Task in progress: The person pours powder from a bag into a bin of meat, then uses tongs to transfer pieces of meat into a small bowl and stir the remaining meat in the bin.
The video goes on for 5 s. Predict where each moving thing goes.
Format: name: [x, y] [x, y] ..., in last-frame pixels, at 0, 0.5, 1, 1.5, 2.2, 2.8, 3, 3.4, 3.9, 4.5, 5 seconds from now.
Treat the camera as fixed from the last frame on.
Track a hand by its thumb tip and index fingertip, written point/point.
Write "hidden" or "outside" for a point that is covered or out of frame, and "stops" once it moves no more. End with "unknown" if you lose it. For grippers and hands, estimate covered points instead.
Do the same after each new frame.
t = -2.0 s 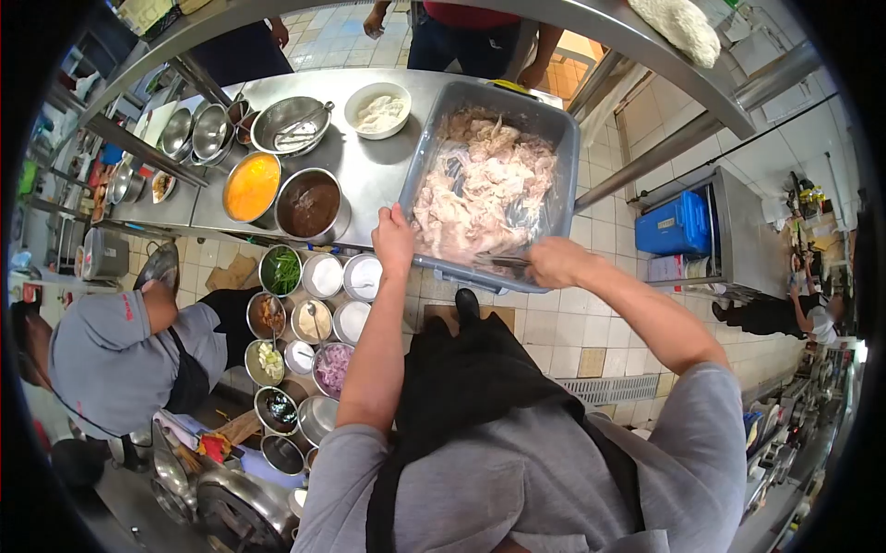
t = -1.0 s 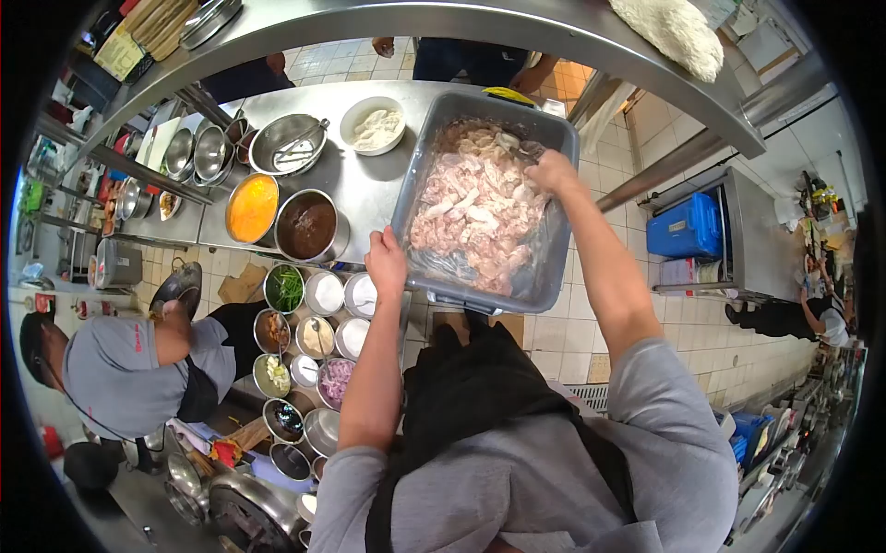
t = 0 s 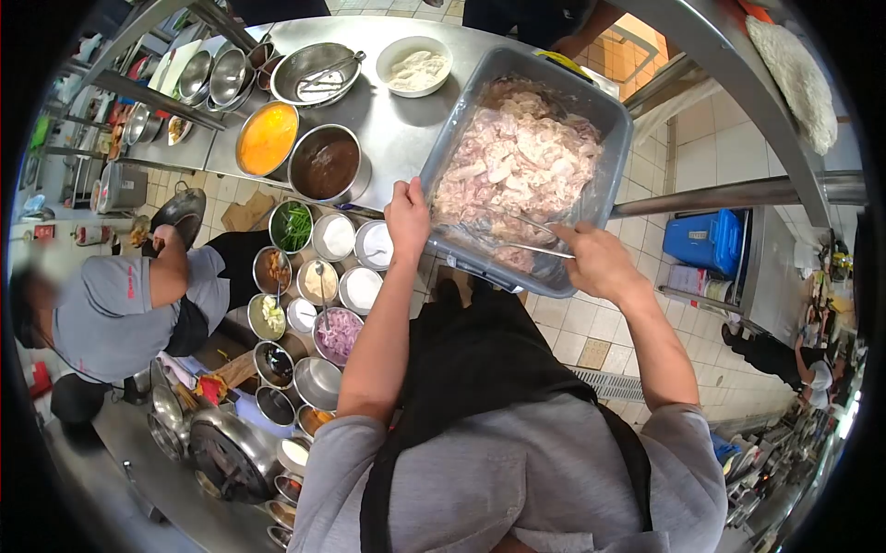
metal tongs: [533, 236] [545, 221] [582, 167] [551, 175] [493, 64] [556, 151] [556, 232] [536, 180] [556, 242] [599, 164] [547, 226]
pile of raw meat pieces: [516, 169] [517, 172] [512, 173] [503, 177] [499, 177] [499, 177] [512, 178] [522, 178] [524, 180] [519, 176] [515, 175]
pale piece of raw meat: hidden hidden hidden [500, 165] [425, 52] [412, 63] [412, 63] hidden hidden hidden hidden
right hand: [577, 262]/[559, 225] [577, 250]/[563, 213] [627, 204]/[607, 175] [605, 206]/[590, 183] [540, 92]/[530, 67] [592, 187]/[594, 156] [588, 256]/[585, 222] [558, 209]/[557, 188] [580, 269]/[582, 264] [611, 187]/[613, 186] [569, 246]/[578, 249]

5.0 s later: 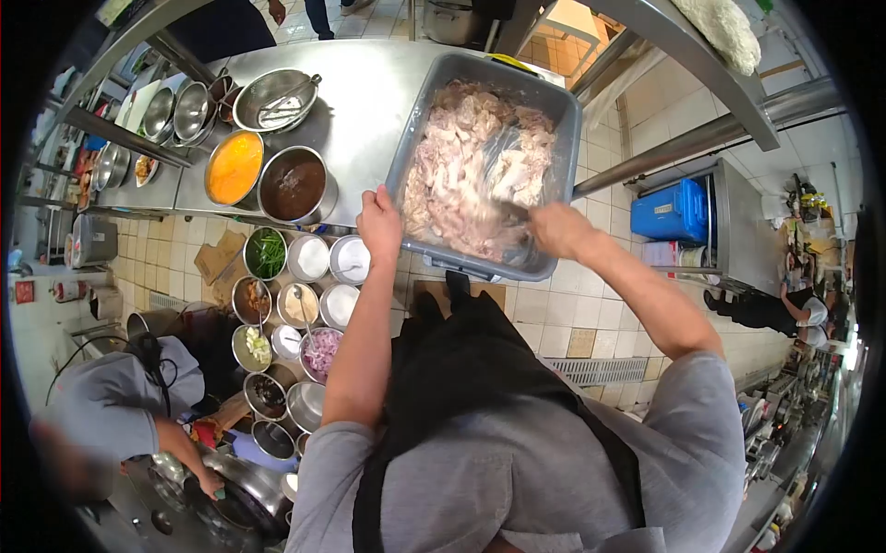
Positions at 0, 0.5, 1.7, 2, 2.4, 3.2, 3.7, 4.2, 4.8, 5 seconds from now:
metal tongs: [514, 212] [500, 104] [470, 171] [508, 129] [529, 235] [539, 223] [478, 144] [536, 141] [482, 146] [528, 149]
right hand: [538, 227]/[546, 229] [518, 111]/[528, 121] [496, 181]/[496, 180] [533, 142]/[535, 143] [553, 242]/[554, 242] [559, 226]/[563, 227] [494, 161]/[498, 159] [551, 150]/[559, 145] [495, 157]/[499, 164] [540, 152]/[546, 153]

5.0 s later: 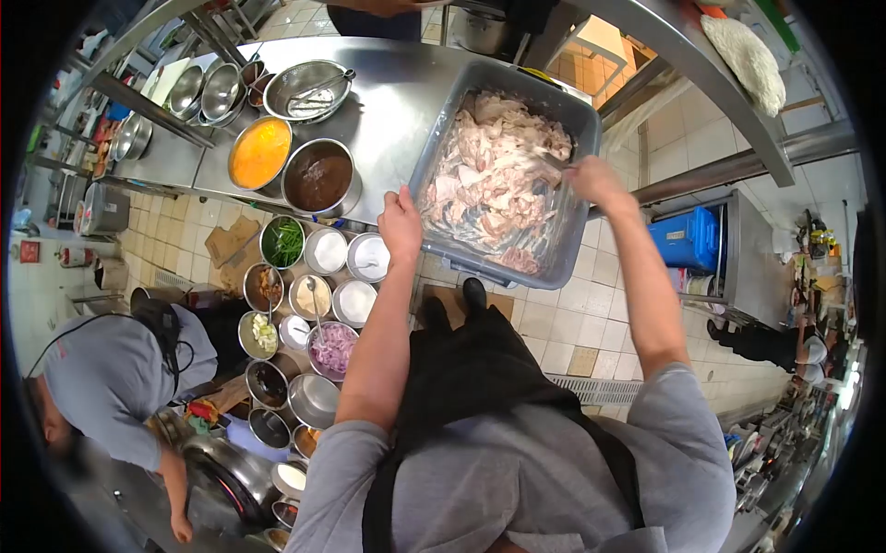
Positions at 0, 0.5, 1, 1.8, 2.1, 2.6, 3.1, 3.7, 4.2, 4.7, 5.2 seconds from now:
metal tongs: [554, 165] [528, 179] [581, 213] [547, 213] [575, 198] [559, 204] [585, 216] [561, 193] [562, 210] [567, 217] [574, 194]
right hand: [565, 169]/[571, 171] [539, 194]/[546, 195] [607, 256]/[614, 224] [573, 236]/[577, 226] [605, 225]/[612, 217] [583, 222]/[590, 220] [606, 233]/[606, 221] [582, 213]/[589, 206] [605, 234]/[601, 227] [600, 242]/[605, 232] [601, 217]/[601, 209]

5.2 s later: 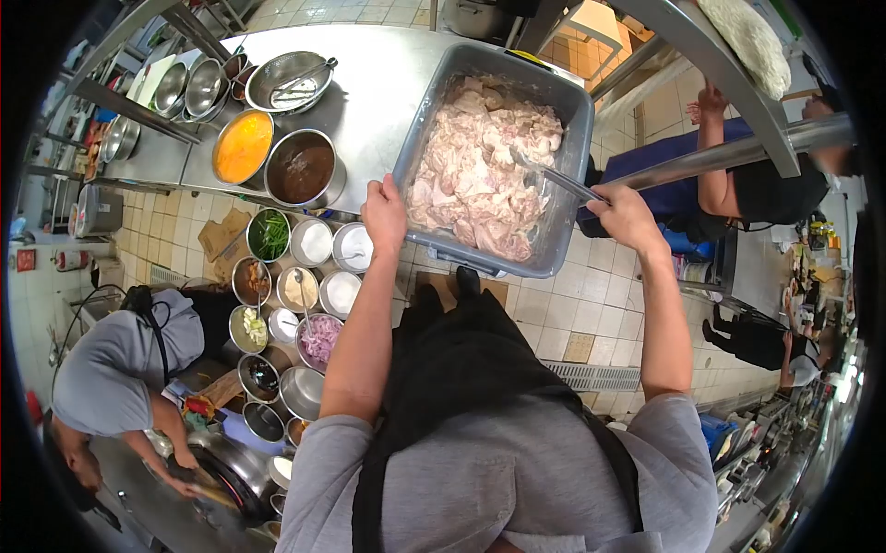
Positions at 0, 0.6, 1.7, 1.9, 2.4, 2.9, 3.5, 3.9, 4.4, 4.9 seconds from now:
metal tongs: [562, 180] [546, 188] [542, 217] [549, 209] [534, 198] [549, 202] [553, 202] [545, 215] [537, 209] [540, 209]
pink piece of raw meat: hidden hidden hidden hidden hidden [487, 185] [484, 173] [489, 167] [503, 144] [498, 149]
left hand: [389, 176]/[389, 195] [389, 173]/[388, 193] [388, 173]/[389, 193] [389, 173]/[389, 193] [443, 184]/[436, 167] [485, 185]/[478, 173] [492, 170]/[494, 168] [490, 162]/[498, 154] [496, 139]/[504, 127] [504, 151]/[512, 139]
right hand: [591, 204]/[591, 195] [584, 215]/[586, 209] [575, 237]/[579, 227] [586, 232]/[595, 227] [569, 219]/[569, 211] [585, 224]/[578, 211] [598, 234]/[587, 223] [583, 261]/[568, 251] [564, 267]/[539, 257] [565, 264]/[551, 257]

